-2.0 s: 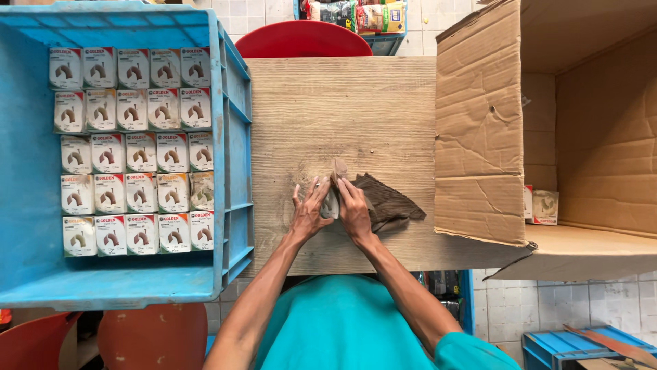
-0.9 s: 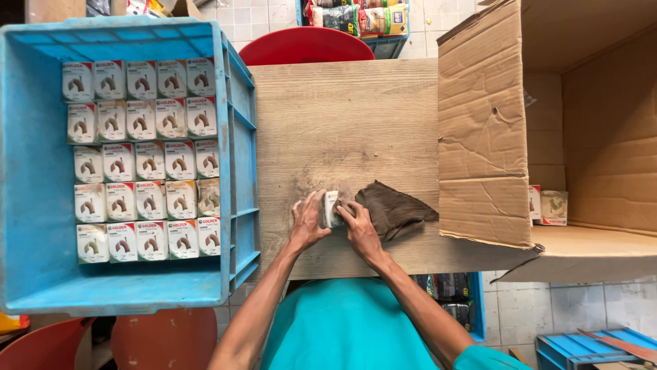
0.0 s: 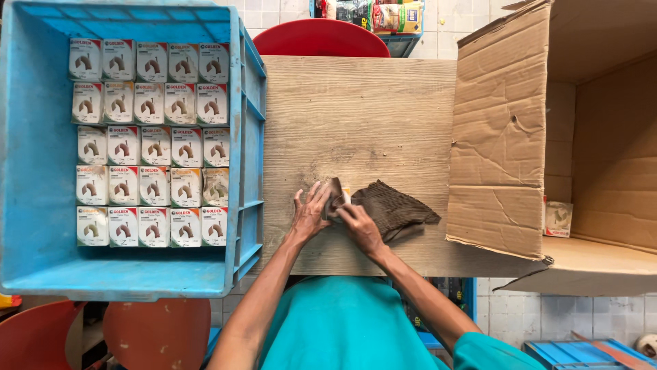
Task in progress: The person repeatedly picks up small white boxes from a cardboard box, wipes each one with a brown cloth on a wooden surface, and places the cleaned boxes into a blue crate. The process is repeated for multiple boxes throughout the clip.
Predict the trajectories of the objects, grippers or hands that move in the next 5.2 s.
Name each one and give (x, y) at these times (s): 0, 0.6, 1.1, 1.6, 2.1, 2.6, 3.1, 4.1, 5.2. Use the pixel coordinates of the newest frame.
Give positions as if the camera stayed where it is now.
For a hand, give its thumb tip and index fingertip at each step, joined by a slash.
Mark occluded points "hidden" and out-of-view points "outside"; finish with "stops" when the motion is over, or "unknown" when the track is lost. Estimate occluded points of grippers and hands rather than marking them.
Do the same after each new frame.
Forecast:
small white box with orange corner: (339, 201) (343, 204) (347, 204) (346, 205) (338, 203) (339, 204) (358, 196) (97, 162) (73, 142)
brown cloth: (392, 210) (415, 210) (405, 208) (401, 210) (409, 211) (391, 213) stops
left hand: (330, 223)/(330, 190) (342, 227)/(345, 184) (351, 217)/(346, 183) (349, 224)/(346, 187) (340, 223)/(339, 182) (330, 227)/(327, 186) (357, 224)/(343, 175) (108, 191)/(87, 143) (88, 161)/(68, 129)
right hand: (344, 217)/(337, 211) (380, 208)/(385, 189) (355, 215)/(353, 198) (357, 216)/(353, 201) (380, 214)/(381, 198) (348, 226)/(342, 182) (371, 222)/(370, 167) (114, 186)/(97, 136) (110, 165)/(98, 123)

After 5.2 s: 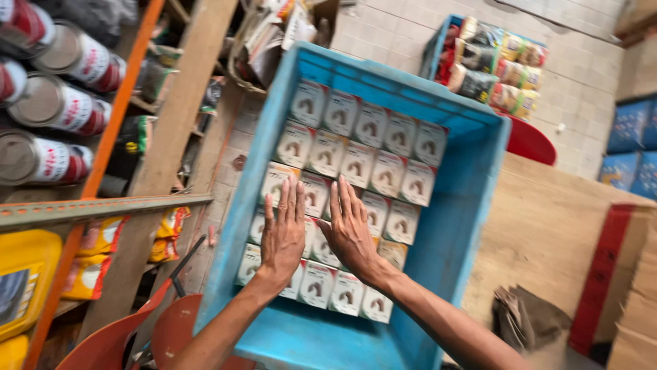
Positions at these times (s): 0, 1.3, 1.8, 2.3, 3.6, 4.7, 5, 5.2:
small white box with red corner: hidden (630, 334) (630, 334) (646, 323) outside (481, 301) stops
left hand: (301, 218)/(302, 186) outside (599, 313)/(598, 297) (623, 302)/(643, 301) (580, 338)/(639, 303) (445, 310)/(459, 278) stops
right hand: (317, 225)/(332, 187) outside (617, 337)/(612, 345) (614, 316)/(603, 314) (601, 346)/(640, 302) (468, 315)/(469, 302) (471, 300)/(475, 289) (485, 313)/(481, 302)

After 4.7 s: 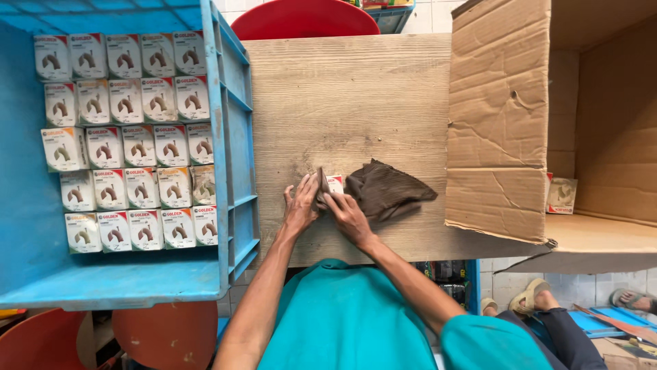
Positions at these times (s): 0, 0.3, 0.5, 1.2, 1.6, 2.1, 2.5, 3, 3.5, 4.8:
small white box with red corner: (332, 190) (331, 189) (328, 194) (330, 190) (329, 191) (342, 190) (342, 188) (342, 190) (357, 189) (335, 187)
brown cloth: (387, 192) (387, 189) (392, 190) (385, 190) (393, 189) (408, 191) (399, 186) (398, 188) (407, 191) (401, 193)
left hand: (319, 214)/(319, 179) (322, 215)/(318, 177) (322, 216)/(320, 175) (321, 213)/(318, 177) (320, 213)/(319, 174) (340, 213)/(341, 172) (348, 205)/(335, 170) (346, 206)/(338, 169) (359, 210)/(349, 168) (329, 211)/(321, 175)
right hand: (330, 208)/(324, 196) (326, 193)/(323, 181) (345, 201)/(338, 192) (328, 209)/(320, 199) (342, 206)/(334, 195) (372, 194)/(374, 180) (353, 208)/(348, 190) (353, 191)/(346, 174) (370, 200)/(364, 185) (340, 198)/(328, 188)

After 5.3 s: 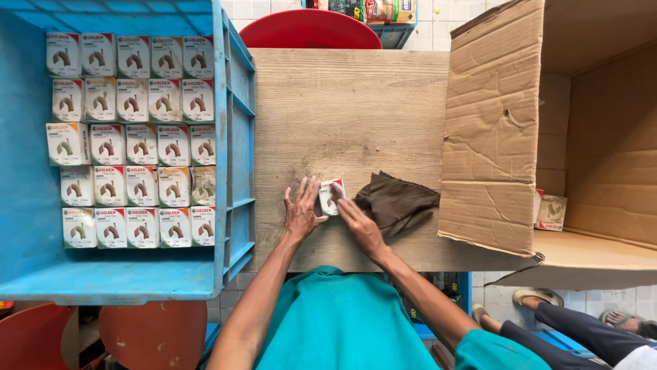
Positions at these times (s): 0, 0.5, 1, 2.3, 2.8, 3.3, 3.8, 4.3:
small white box with red corner: (332, 197) (336, 197) (344, 201) (345, 197) (363, 197) (310, 198) (120, 172) (100, 143)
left hand: (326, 218)/(319, 182) (336, 218)/(325, 178) (343, 221)/(345, 181) (344, 216)/(348, 176) (351, 219)/(364, 173) (295, 225)/(300, 169) (114, 196)/(97, 147) (99, 172)/(78, 134)
right hand: (349, 216)/(336, 206) (368, 214)/(364, 201) (360, 201)/(359, 185) (350, 205)/(363, 179) (364, 219)/(382, 170) (320, 229)/(323, 165) (135, 195)/(106, 145) (105, 167)/(82, 135)

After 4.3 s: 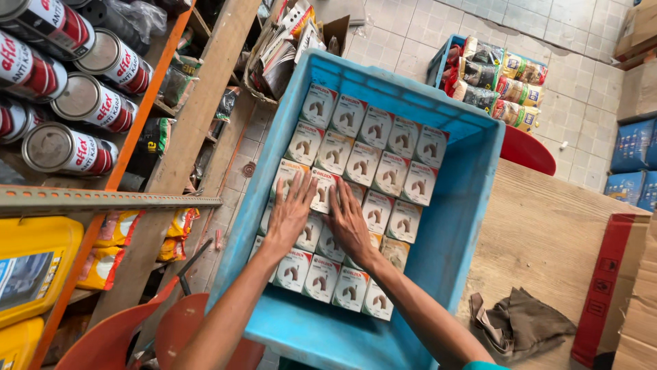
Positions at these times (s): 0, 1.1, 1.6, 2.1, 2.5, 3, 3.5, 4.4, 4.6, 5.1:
small white box with red corner: hidden hidden hidden outside outside (585, 330) (615, 324) outside outside outside
left hand: (306, 214)/(316, 180) (374, 239)/(376, 207) (627, 367)/outside outside outside/(639, 350) (606, 355)/(598, 347) (601, 313)/(606, 295) outside outside outside
right hand: (325, 217)/(330, 187) (380, 256)/(395, 224) outside/(642, 361) outside outside outside (635, 345)/(638, 333) outside outside outside

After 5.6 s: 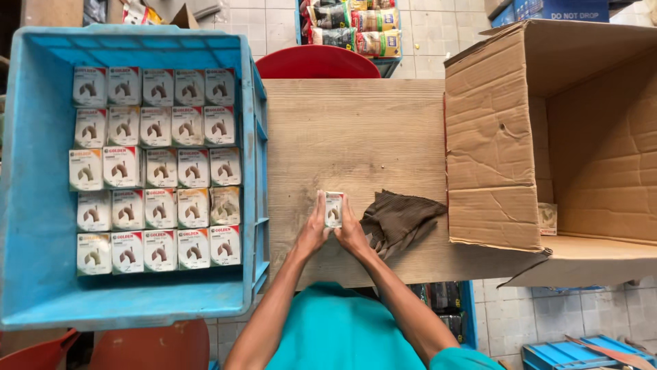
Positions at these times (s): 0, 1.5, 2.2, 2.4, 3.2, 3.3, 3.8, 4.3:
small white box with red corner: (333, 210) (332, 207) (330, 211) (332, 206) (338, 209) (340, 209) (341, 210) (345, 215)
brown cloth: (398, 221) (381, 209) (390, 205) (386, 206) (398, 207) stops
left hand: (329, 232)/(322, 193) (319, 226)/(322, 195) (321, 232)/(322, 195) (321, 227)/(322, 195) (336, 231)/(337, 191) (339, 230)/(336, 190) (342, 227)/(340, 193) (345, 234)/(346, 199)
right hand: (337, 230)/(344, 194) (323, 223)/(318, 209) (343, 211)/(337, 203) (326, 221)/(320, 216) (369, 219)/(366, 208) (370, 219)/(368, 205) (357, 225)/(350, 211) (358, 220)/(353, 201)

